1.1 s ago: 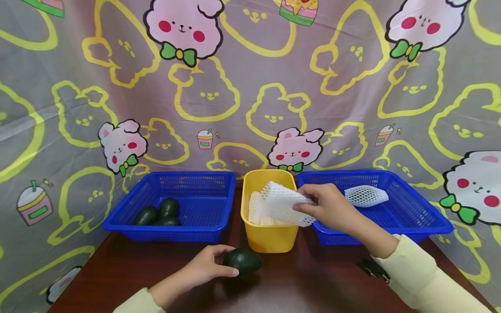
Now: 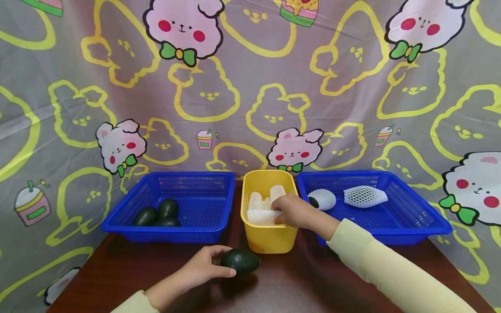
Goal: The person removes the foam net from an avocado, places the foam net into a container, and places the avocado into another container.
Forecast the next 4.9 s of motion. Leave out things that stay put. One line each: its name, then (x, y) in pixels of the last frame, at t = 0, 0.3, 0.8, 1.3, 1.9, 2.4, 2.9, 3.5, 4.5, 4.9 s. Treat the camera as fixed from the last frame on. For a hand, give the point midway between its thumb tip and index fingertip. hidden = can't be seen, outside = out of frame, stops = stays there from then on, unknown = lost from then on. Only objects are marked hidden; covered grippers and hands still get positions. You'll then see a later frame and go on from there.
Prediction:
dark green avocado: (240, 262) (240, 261) (239, 260) (239, 259) (236, 256) (220, 236) (201, 206) (193, 197) (192, 203) (192, 202)
left hand: (234, 262) (234, 261) (233, 261) (232, 260) (229, 256) (213, 235) (193, 207) (187, 198) (190, 204) (189, 204)
right hand: (274, 220) (276, 221) (277, 219) (275, 221) (272, 221) (256, 203) (232, 208) (218, 229) stops

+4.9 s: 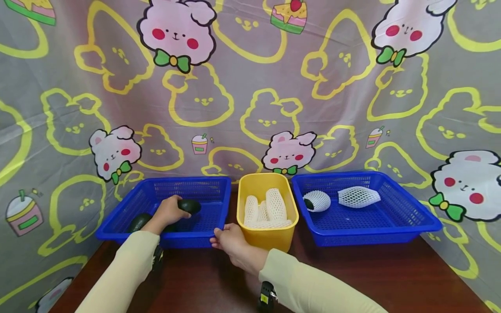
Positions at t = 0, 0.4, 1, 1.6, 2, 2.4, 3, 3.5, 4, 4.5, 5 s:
left hand: (185, 208) (185, 212) (184, 216) (184, 212) (184, 209) (184, 206) (187, 203) (204, 204) (228, 213) (266, 231) (298, 251)
right hand: (216, 230) (216, 230) (216, 230) (216, 230) (216, 230) (219, 236) (224, 246) (242, 237) (272, 219) (295, 211) (314, 198)

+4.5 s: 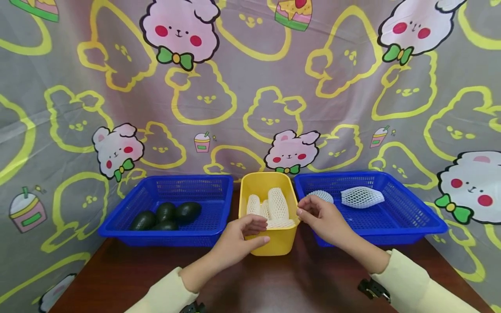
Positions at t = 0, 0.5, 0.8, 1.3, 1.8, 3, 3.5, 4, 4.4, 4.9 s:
dark green avocado: (317, 202) (317, 202) (317, 202) (317, 202) (317, 202) (316, 201) (315, 201) (315, 201) (316, 199) (318, 191)
left hand: (268, 231) (301, 252) (312, 251) (321, 240) (319, 235) stops
right hand: (298, 211) (317, 198) (322, 193) (326, 188) (326, 193) (318, 205) (317, 206) (314, 204) (316, 203) (317, 193)

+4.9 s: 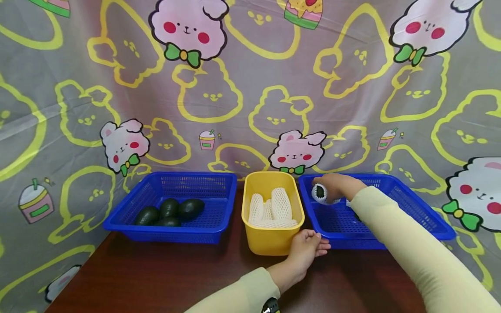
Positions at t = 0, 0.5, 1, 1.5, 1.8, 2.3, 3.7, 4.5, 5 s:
dark green avocado: (323, 192) (329, 190) (335, 203) (338, 225) (333, 242) (309, 258) (270, 275) stops
white foam net: (324, 194) (328, 191) (333, 203) (336, 225) (331, 242) (309, 259) (269, 276) (270, 272) (271, 272)
left hand: (322, 237) (322, 237) (324, 240) (318, 248) (302, 249) (278, 256) (255, 270) (254, 269) (260, 272)
right hand: (322, 194) (328, 193) (333, 205) (332, 225) (325, 240) (308, 261) (277, 281) stops

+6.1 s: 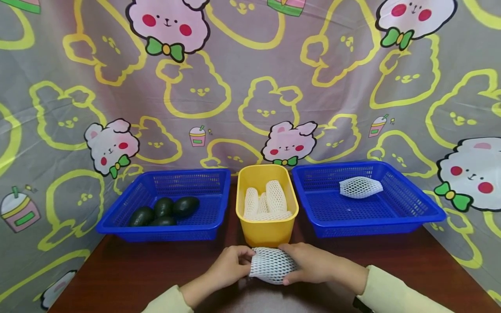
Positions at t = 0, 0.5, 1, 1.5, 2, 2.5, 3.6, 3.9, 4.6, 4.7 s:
dark green avocado: (271, 265) (271, 264) (271, 265) (268, 264) (263, 265) (259, 265) (257, 266) (256, 267) (250, 263) (248, 263)
right hand: (278, 268) (278, 270) (278, 271) (279, 270) (284, 267) (288, 265) (270, 268) (271, 269) (279, 266) (281, 264)

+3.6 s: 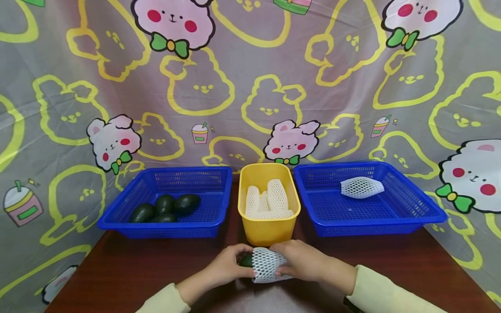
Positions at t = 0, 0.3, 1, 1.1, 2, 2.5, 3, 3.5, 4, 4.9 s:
dark green avocado: (258, 264) (258, 265) (252, 261) (250, 261) (240, 256) (237, 255) (235, 255) stops
white foam net: (272, 265) (272, 265) (279, 263) (281, 262) (290, 240) (277, 197) (269, 180) (264, 185) (264, 189) (265, 190)
left hand: (256, 264) (256, 264) (253, 261) (251, 260) (239, 255) (235, 254) (233, 255) stops
right hand: (272, 266) (273, 267) (281, 264) (283, 262) (288, 236) (280, 196) (271, 178) (268, 184) (267, 189) (265, 193)

